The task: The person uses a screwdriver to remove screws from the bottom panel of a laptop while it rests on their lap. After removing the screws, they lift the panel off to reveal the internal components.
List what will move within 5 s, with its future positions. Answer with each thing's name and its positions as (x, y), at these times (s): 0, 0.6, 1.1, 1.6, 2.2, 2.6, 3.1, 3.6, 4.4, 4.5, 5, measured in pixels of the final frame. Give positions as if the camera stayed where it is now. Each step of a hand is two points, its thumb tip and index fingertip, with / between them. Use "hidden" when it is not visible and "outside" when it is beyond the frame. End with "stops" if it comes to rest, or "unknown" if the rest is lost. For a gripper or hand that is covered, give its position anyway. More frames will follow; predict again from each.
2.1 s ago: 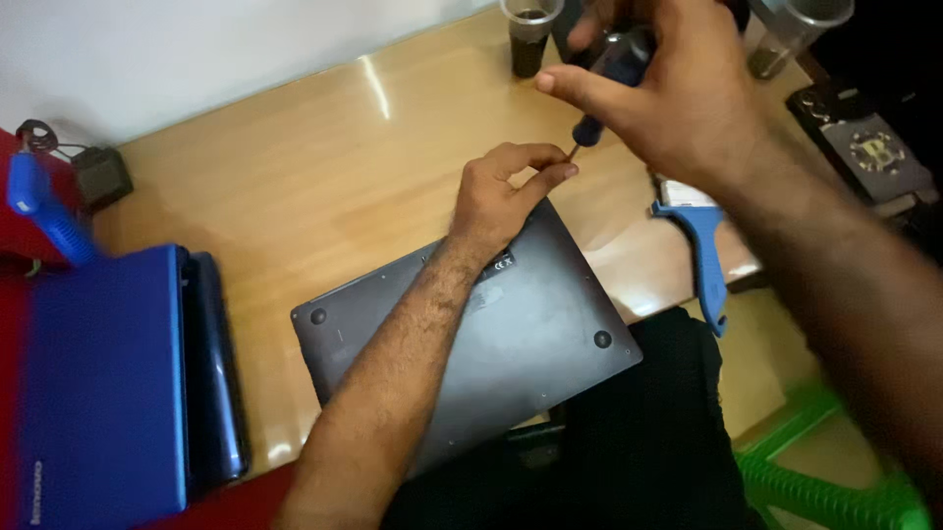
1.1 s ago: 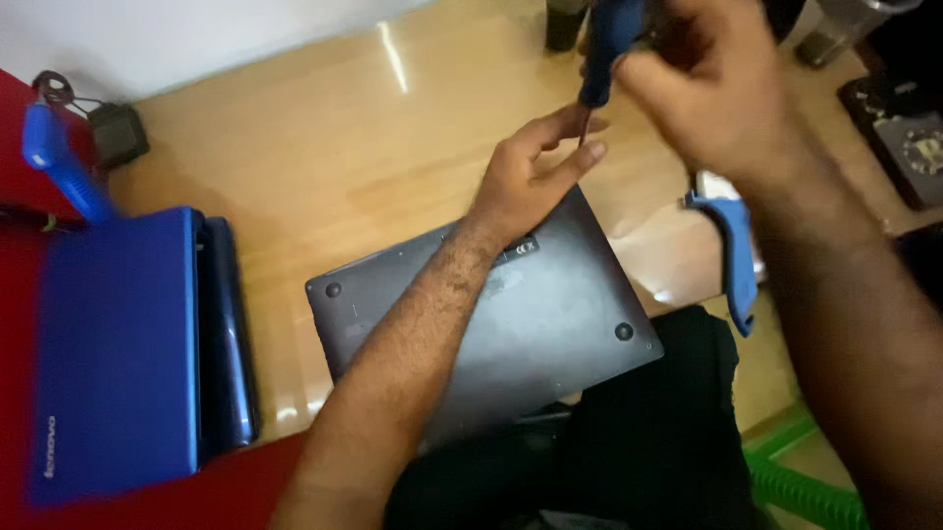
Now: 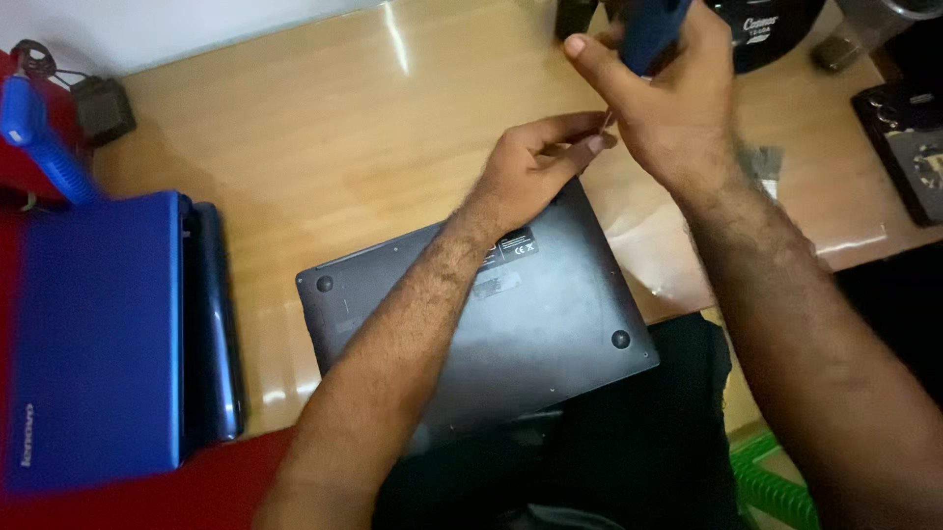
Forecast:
blue-handled screwdriver: (635, 59) (635, 45) (755, 94) (773, 157) (796, 180) (769, 197) (765, 237) (753, 249) (730, 198) (695, 187) (586, 156)
left hand: (600, 149)/(611, 123) (604, 146)/(607, 126) (577, 187)/(581, 185) (572, 190)/(572, 176) (556, 177)/(560, 165) (562, 233)/(561, 231) (551, 322)/(563, 306) (568, 338)/(571, 329) (459, 248)/(459, 222) (461, 246)/(462, 223) (471, 256)/(467, 222)
right hand: (573, 44)/(616, 46) (590, 56)/(630, 28) (731, 86)/(780, 35) (744, 156)/(794, 106) (783, 171)/(830, 126) (799, 179)/(828, 140) (810, 222)/(825, 173) (800, 235)/(816, 185) (769, 185)/(843, 136) (721, 169)/(794, 122) (590, 142)/(635, 94)

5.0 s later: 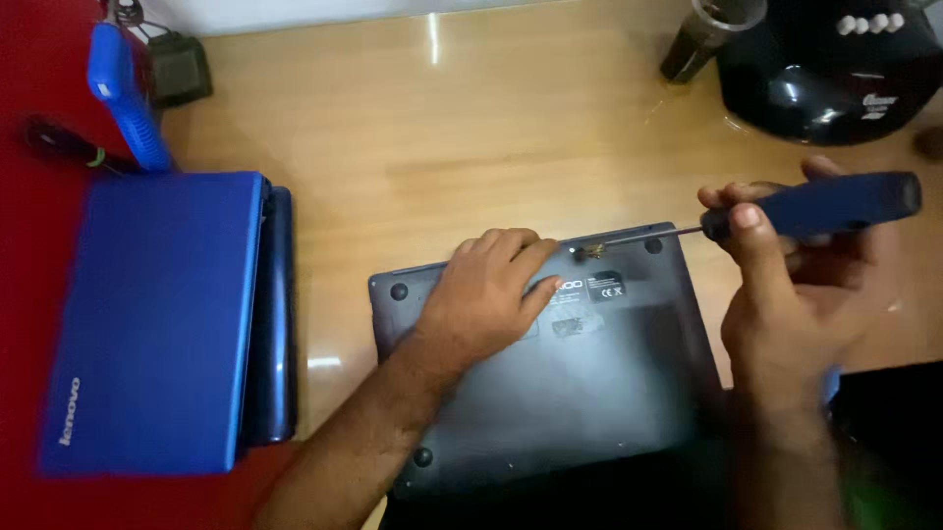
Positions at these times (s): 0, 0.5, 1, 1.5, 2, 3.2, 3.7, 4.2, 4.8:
blue-handled screwdriver: (737, 222) (723, 214) (715, 227) (690, 215) (630, 154) hidden hidden hidden (651, 190)
left hand: (556, 291)/(556, 254) (556, 291)/(551, 255) (556, 293)/(552, 254) (559, 295)/(552, 255) (595, 241)/(618, 204) (613, 236)/(621, 220) (617, 236)/(621, 216) (620, 232)/(628, 215) (625, 239)/(626, 224)
right hand: (746, 210)/(813, 171) (744, 196)/(812, 161) (726, 222)/(790, 179) (692, 207)/(753, 142) (630, 179)/(624, 132) unknown

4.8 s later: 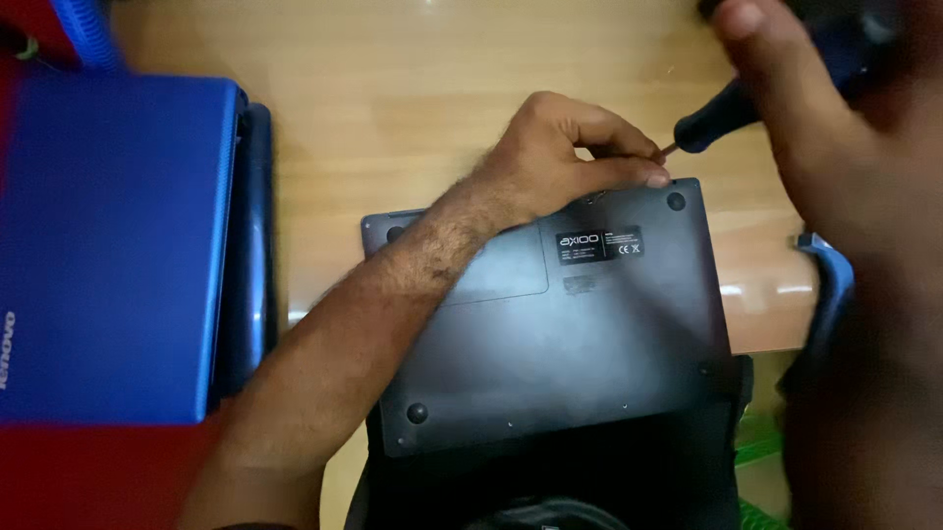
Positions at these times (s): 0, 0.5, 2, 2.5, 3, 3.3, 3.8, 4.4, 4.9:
blue-handled screwdriver: (704, 127) (687, 147) hidden hidden hidden (690, 134) (695, 132) (686, 130) (686, 113)
left hand: (661, 186)/(662, 170) (654, 195)/(668, 178) (651, 164)/(666, 147) (659, 171)/(662, 154) (662, 187)/(660, 169) (657, 188)/(652, 168) (659, 188)/(660, 165) (653, 183)/(667, 161) (660, 193)/(662, 183)
right hand: (728, 12)/outside (749, 171)/(688, 149) unknown

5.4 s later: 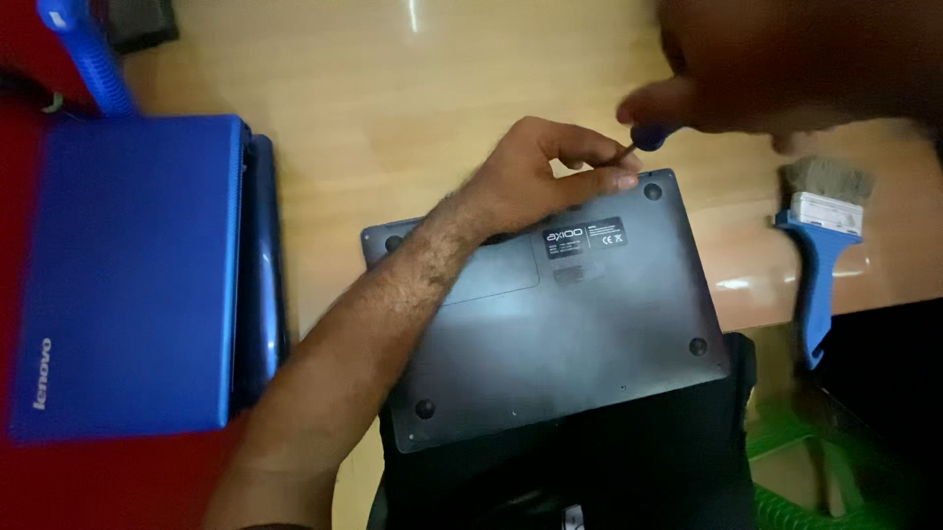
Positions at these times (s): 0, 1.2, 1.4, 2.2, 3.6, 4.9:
blue-handled screwdriver: (650, 134) (654, 134) (642, 126) (643, 126) (841, 149) (719, 185)
left hand: (633, 185)/(638, 166) (615, 170)/(621, 161) (616, 184)/(621, 165) (627, 180)/(630, 185) (566, 162)/(574, 162) (577, 212)/(566, 200)
right hand: (621, 203)/(598, 150) (614, 113)/(685, 129) (632, 168)/(626, 149) (646, 162)/(620, 103) (898, 197)/outside (749, 233)/(771, 212)

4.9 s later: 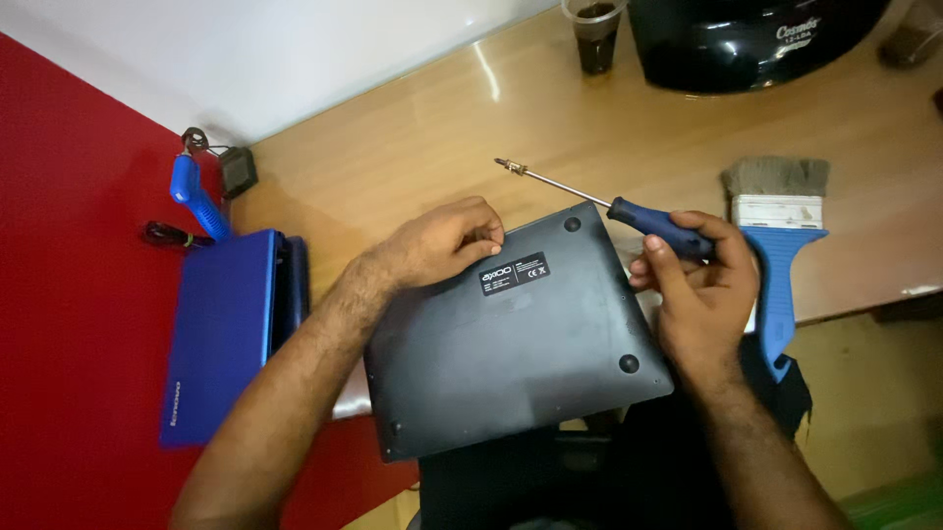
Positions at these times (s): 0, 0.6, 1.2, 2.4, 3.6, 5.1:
left hand: (502, 255)/(497, 246) (500, 254)/(496, 248) (496, 254)/(497, 252) (510, 255)/(498, 240) (505, 246)/(488, 246) (451, 318)/(422, 265)
right hand: (655, 249)/(679, 225) (657, 247)/(682, 226) (658, 244)/(687, 228) (663, 245)/(691, 224) (663, 247)/(689, 227) (686, 252)/(719, 231)

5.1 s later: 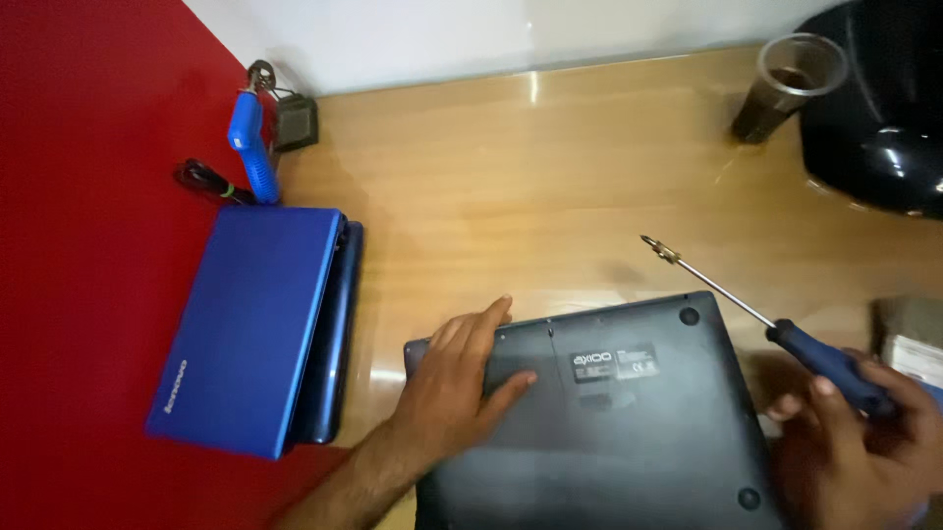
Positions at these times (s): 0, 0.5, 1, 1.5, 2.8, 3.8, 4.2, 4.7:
blue-handled screwdriver: (779, 333) (793, 337) (806, 341) (776, 333) (736, 301) (734, 307) (734, 307) hidden
dark gray Axioo laptop: (586, 424) (563, 364) (563, 366) (571, 422) (569, 434) (574, 439) (581, 421) (611, 421)
left hand: (532, 385)/(510, 312) (533, 376)/(517, 345) (517, 323)/(551, 300) (503, 327)/(545, 319) (530, 357)/(539, 332) (528, 355)/(541, 336) (532, 350)/(543, 328) (522, 369)/(529, 334)

